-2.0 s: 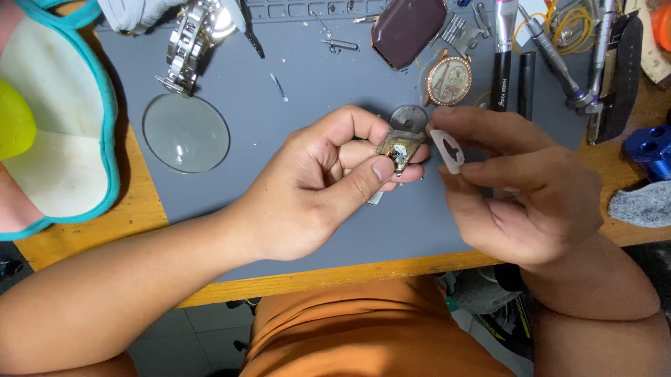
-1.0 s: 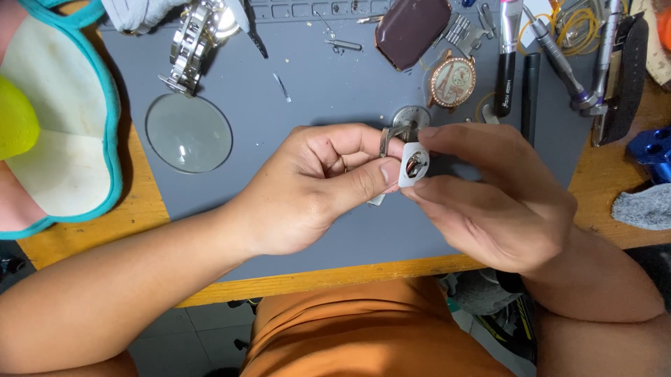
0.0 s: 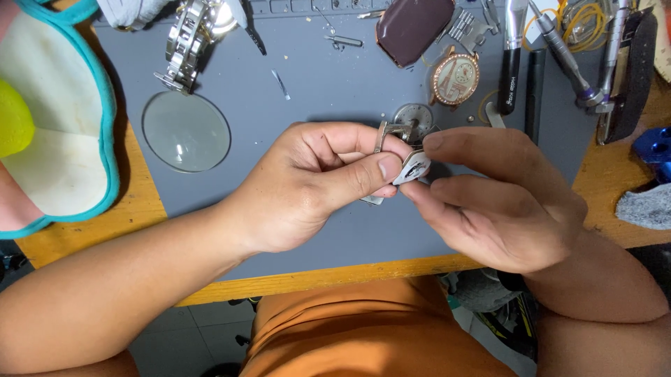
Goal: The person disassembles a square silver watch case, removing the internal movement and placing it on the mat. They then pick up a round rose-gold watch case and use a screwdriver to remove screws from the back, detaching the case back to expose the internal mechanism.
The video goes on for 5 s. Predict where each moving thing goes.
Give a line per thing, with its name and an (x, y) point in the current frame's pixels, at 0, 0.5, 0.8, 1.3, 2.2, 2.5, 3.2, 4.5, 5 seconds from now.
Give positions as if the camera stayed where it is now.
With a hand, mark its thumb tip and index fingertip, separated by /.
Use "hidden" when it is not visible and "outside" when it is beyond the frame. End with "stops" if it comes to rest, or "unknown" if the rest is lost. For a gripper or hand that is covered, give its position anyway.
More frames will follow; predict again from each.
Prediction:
square silver watch case: (390, 141) (389, 142) (392, 141) (391, 146) (399, 162) (411, 174) (415, 184) (412, 172) (412, 160)
white plastic movement spacer: (412, 168) (416, 164) (415, 164) (415, 168) (423, 188) (430, 190) (429, 185) (421, 176) (412, 172)
gold watch movement with rectangular dial: (414, 169) (417, 165) (417, 166) (420, 173) (426, 187) (433, 189) (433, 185) (421, 178) (412, 173)
left hand: (393, 169)/(415, 161) (394, 172)/(416, 156) (388, 166)/(418, 157) (383, 160)/(419, 164) (389, 170)/(417, 178) (398, 190)/(397, 173) (402, 195)/(423, 157) (397, 183)/(421, 141) (394, 179)/(416, 133)
right hand: (412, 185)/(439, 190) (411, 177)/(446, 171) (421, 180)/(431, 165) (419, 188)/(426, 167) (428, 222)/(441, 193) (435, 219)/(446, 194) (437, 216)/(446, 189) (422, 198)/(431, 178) (412, 195)/(431, 175)

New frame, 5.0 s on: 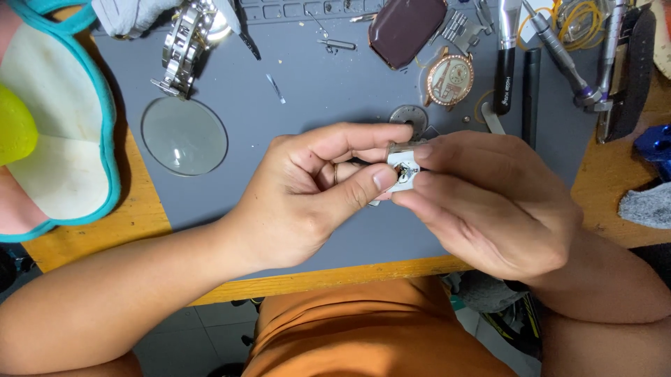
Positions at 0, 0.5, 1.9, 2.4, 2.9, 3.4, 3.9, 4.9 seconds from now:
white plastic movement spacer: (403, 172) (405, 167) (447, 156) (446, 161) (415, 166) (393, 171) (395, 168) (423, 168)
gold watch movement with rectangular dial: (403, 173) (404, 168) (399, 156) (395, 152) stops
left hand: (384, 180)/(406, 133) (384, 175)/(406, 131) (382, 184)/(408, 120) (381, 181)/(403, 118) (383, 180)/(404, 123) (372, 171)/(403, 124) (373, 174)/(404, 127) (372, 163)/(399, 117)
right hand: (403, 195)/(421, 175) (413, 192)/(417, 173) (457, 152)/(471, 140) (441, 176)/(467, 162) (430, 171)/(439, 152) (403, 168)/(409, 162) (408, 167)/(408, 160) (441, 163)/(440, 150)

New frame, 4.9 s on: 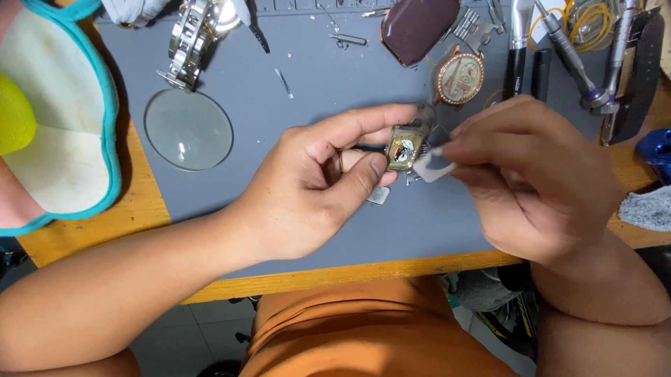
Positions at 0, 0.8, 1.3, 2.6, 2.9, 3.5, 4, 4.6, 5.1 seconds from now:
square silver watch case: (405, 148) (404, 152) (403, 158) (402, 144) (407, 168) (408, 290) (414, 289) (410, 151) (394, 124)
white plastic movement spacer: (434, 164) (405, 171) (410, 167) (401, 149) (408, 175) hidden hidden (413, 160) (429, 203)
gold watch movement with rectangular dial: (404, 150) (402, 154) (409, 164) (397, 149) (399, 189) (404, 286) (410, 285) (410, 159) (393, 126)
left hand: (382, 159)/(411, 113) (378, 170)/(413, 118) (391, 182)/(420, 127) (387, 160)/(404, 119) (395, 174)/(418, 148) (415, 311)/(423, 319) (422, 308)/(422, 304) (395, 168)/(419, 128) (383, 139)/(399, 99)
right hand: (452, 159)/(452, 147) (423, 160)/(421, 155) (423, 150)/(426, 146) (493, 129)/(489, 108) (504, 153)/(513, 122) (438, 273)/(486, 267) (436, 276)/(475, 277) (412, 167)/(424, 136) (444, 192)/(446, 183)

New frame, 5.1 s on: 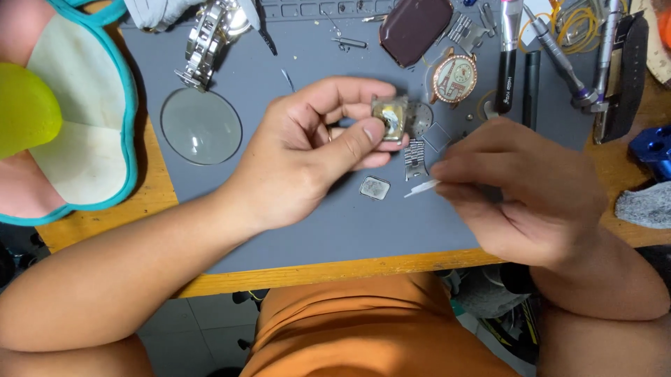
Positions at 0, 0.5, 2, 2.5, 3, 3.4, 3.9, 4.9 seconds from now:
square silver watch case: (390, 117) (385, 122) (417, 187) (406, 167) (398, 155) (403, 146) (416, 145) (422, 219)
gold watch movement with rectangular dial: (389, 119) hidden (328, 90) stops
left hand: (380, 131)/(394, 95) (370, 132)/(381, 116) (391, 189)/(405, 170) (392, 165)/(391, 157) (395, 158)/(390, 156) (402, 156)/(409, 141) (409, 170)/(413, 136) (407, 226)/(411, 208)
right hand: (437, 180)/(439, 172) (508, 94)/(514, 72) (426, 187)/(417, 166) (424, 170)/(418, 157) (413, 159)/(421, 141) (419, 153)/(424, 137) (428, 148)/(436, 128) (429, 233)/(439, 206)

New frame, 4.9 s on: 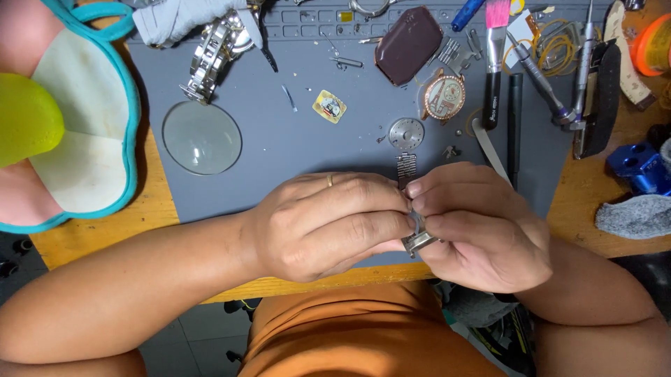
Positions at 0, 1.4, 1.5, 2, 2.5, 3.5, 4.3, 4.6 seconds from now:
square silver watch case: (417, 232) (411, 231) (412, 228) (424, 240) (411, 176) (417, 199) (403, 196) (393, 176)
left hand: (404, 239)/(408, 222) (397, 228)/(401, 217) (385, 229)/(406, 208) (380, 239)/(417, 220) (391, 197)/(403, 188) (377, 204)/(410, 184) (402, 213)/(414, 166) (377, 181)/(401, 156)
right hand: (424, 245)/(433, 220) (422, 239)/(421, 214) (425, 241)/(424, 210) (438, 237)/(437, 205) (418, 211)/(415, 202) (414, 203)/(428, 187) (424, 190)/(418, 162) (424, 186)/(432, 174)

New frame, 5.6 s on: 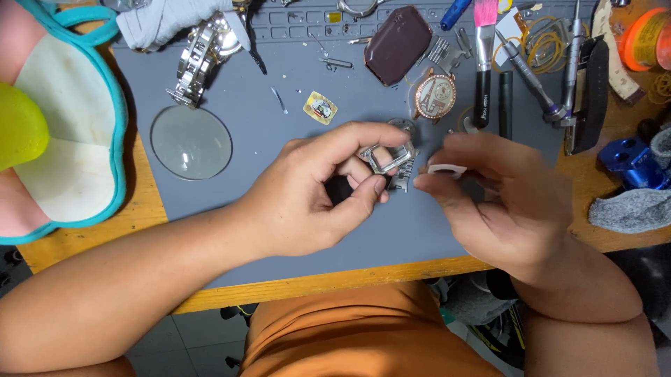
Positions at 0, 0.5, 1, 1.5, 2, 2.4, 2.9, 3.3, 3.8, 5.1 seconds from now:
white plastic movement spacer: (447, 171) (409, 176) (391, 169) (393, 168) (414, 174) (396, 161) (395, 154) (395, 159) (399, 160) (405, 159)
right hand: (424, 177)/(446, 146) (418, 178)/(437, 167) (412, 164)/(415, 158) (413, 163)/(416, 155) (422, 173)/(420, 167) (408, 178)/(404, 166) (421, 176)/(437, 139) (407, 177)/(409, 156) (409, 186)/(412, 158) (396, 186)/(422, 148)

